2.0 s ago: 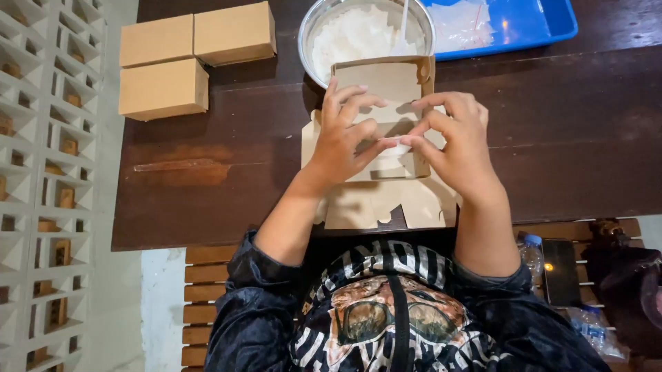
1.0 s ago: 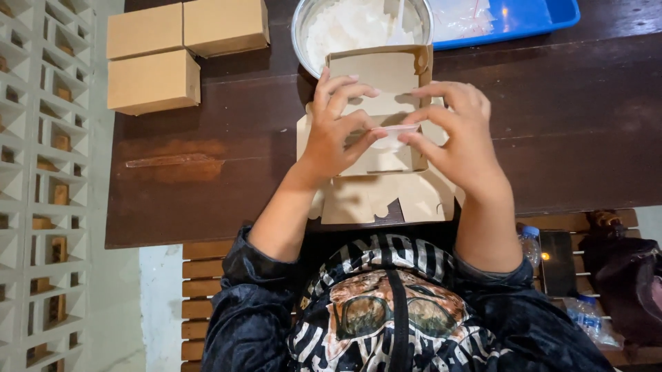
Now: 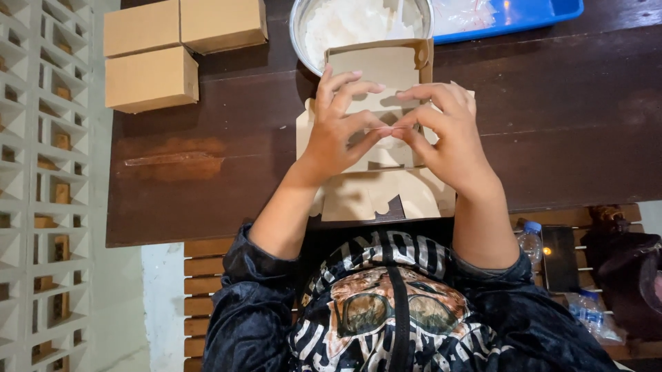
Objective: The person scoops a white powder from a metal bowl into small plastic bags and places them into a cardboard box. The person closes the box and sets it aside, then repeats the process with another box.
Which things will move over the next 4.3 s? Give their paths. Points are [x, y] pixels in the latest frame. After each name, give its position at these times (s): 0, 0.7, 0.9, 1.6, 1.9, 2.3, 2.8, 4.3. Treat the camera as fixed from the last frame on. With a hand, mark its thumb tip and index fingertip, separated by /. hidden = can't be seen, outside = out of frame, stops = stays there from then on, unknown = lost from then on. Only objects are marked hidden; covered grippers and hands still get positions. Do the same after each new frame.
small plastic bag of white powder: [389, 138] [394, 141] [395, 136] [393, 154] [396, 153] [400, 150] [398, 133] [390, 142]
left hand: [391, 130]/[381, 133] [390, 130]/[381, 132] [389, 131]/[382, 134] [391, 147]/[385, 144] [389, 152]/[392, 142] [392, 135]/[391, 138] [393, 129]/[390, 127] [383, 118]/[375, 124]
right hand: [392, 129]/[397, 133] [404, 126]/[407, 131] [395, 137]/[394, 128] [403, 147]/[403, 140] [415, 150]/[413, 138] [423, 140]/[410, 119] [373, 180]/[388, 168] [361, 191]/[383, 153]

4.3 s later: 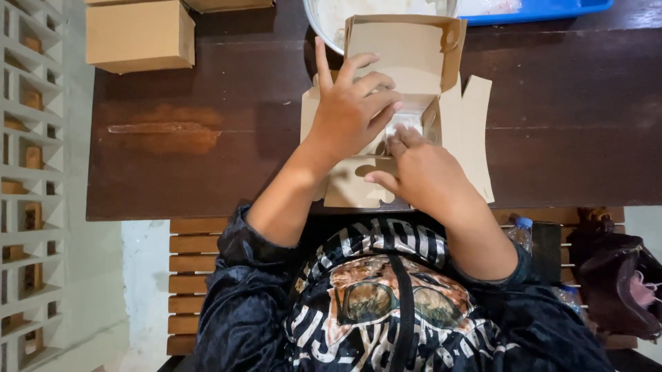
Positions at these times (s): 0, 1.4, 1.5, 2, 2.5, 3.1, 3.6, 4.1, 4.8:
left hand: [400, 100]/[391, 106] [388, 102]/[386, 114] stops
right hand: [367, 176]/[392, 138] [431, 138]/[407, 141] [423, 141]/[410, 157] [421, 145]/[407, 150] [475, 122]/[423, 111] [429, 142]/[401, 142] [406, 152]/[400, 163] [415, 149]/[404, 153] [417, 144]/[400, 139]

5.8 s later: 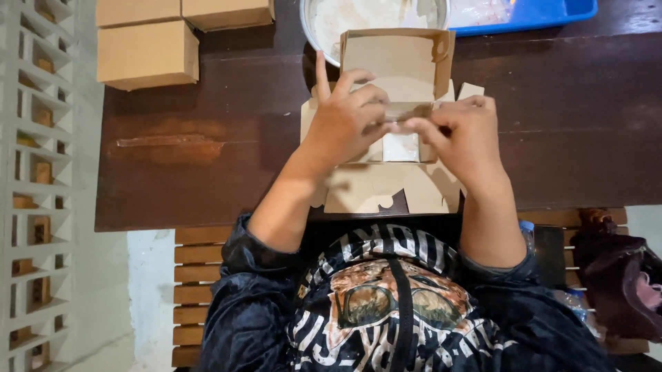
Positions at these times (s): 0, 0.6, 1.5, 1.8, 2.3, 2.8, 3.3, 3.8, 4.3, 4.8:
left hand: [398, 126]/[381, 125] [402, 121]/[366, 128] [323, 66]/[316, 56] [298, 47]/[289, 41] [294, 51]/[278, 43] [317, 56]/[297, 44] [314, 60]/[293, 47] [312, 60]/[306, 54] [312, 58]/[306, 52] [415, 124]/[415, 82]
right hand: [405, 122]/[435, 148] [574, 56]/[579, 36] [532, 75]/[528, 56] [545, 67]/[543, 52] outside outside outside outside outside outside

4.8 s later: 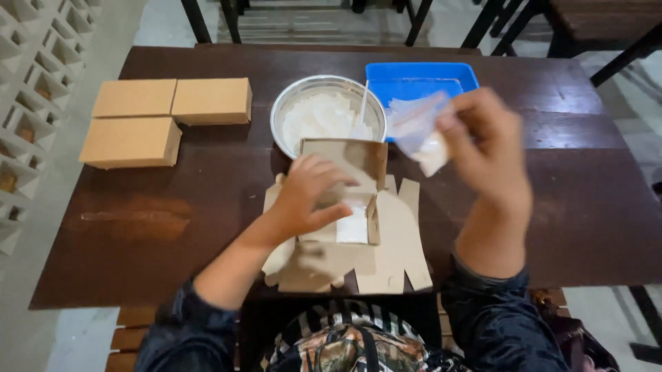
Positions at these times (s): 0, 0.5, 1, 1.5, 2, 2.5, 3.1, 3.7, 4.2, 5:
small plastic bag of white powder: [424, 132] [357, 170] [357, 187] [347, 210] [344, 211] [330, 195] [346, 207] [348, 209] [343, 206] [349, 214]
left hand: [357, 217]/[359, 184] [355, 177]/[350, 164] [345, 182]/[347, 176] [345, 210]/[348, 206] [339, 202]/[336, 199] [316, 185]/[310, 186] [342, 199]/[337, 196] [340, 200]/[330, 197] [335, 198]/[328, 196] [350, 204]/[333, 206]
right hand: [442, 121]/[443, 113] [369, 167]/[372, 163] [368, 179]/[374, 174] [347, 201]/[349, 199] [344, 205]/[347, 201] [395, 179]/[395, 179] [350, 201]/[352, 198] [355, 197]/[361, 195] [397, 169]/[399, 172] [353, 200]/[364, 200]

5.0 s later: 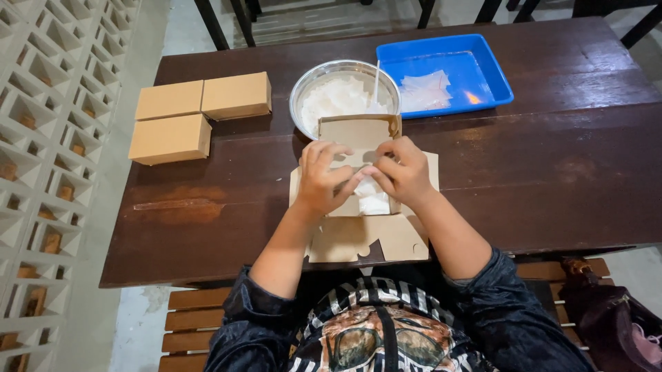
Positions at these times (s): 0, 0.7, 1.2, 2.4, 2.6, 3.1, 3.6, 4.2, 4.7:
left hand: [365, 172]/[350, 177] [361, 174]/[349, 177] [359, 171]/[352, 170] [358, 170]/[349, 171] [356, 169]/[347, 170] [360, 172]/[350, 171] [357, 169]/[355, 162] [346, 167]/[341, 170] [354, 170]/[350, 170]
right hand: [368, 169]/[379, 170] [362, 185]/[366, 155] [372, 163]/[377, 161] [374, 159]/[377, 158] [381, 156]/[382, 154] [370, 166]/[368, 162] [371, 161]/[368, 160] [371, 161]/[370, 161] [364, 168]/[362, 165]

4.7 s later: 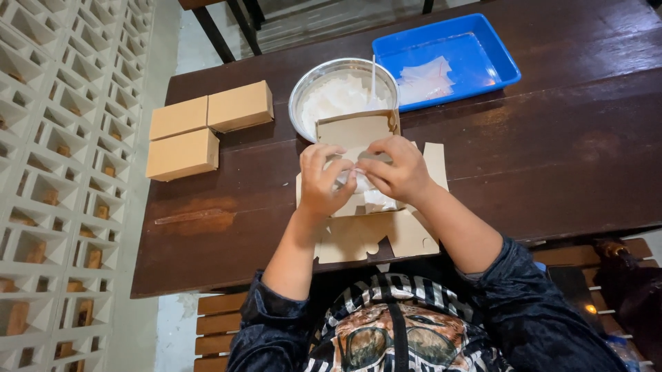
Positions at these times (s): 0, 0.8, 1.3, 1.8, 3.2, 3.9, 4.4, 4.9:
small plastic bag of white powder: [358, 179] [360, 172] [363, 170] [362, 174] [362, 175] [364, 171] stops
right hand: [362, 167]/[361, 164] [373, 157]/[369, 158] [377, 154]/[374, 156] [360, 171]/[361, 160] [386, 144]/[384, 138] unknown

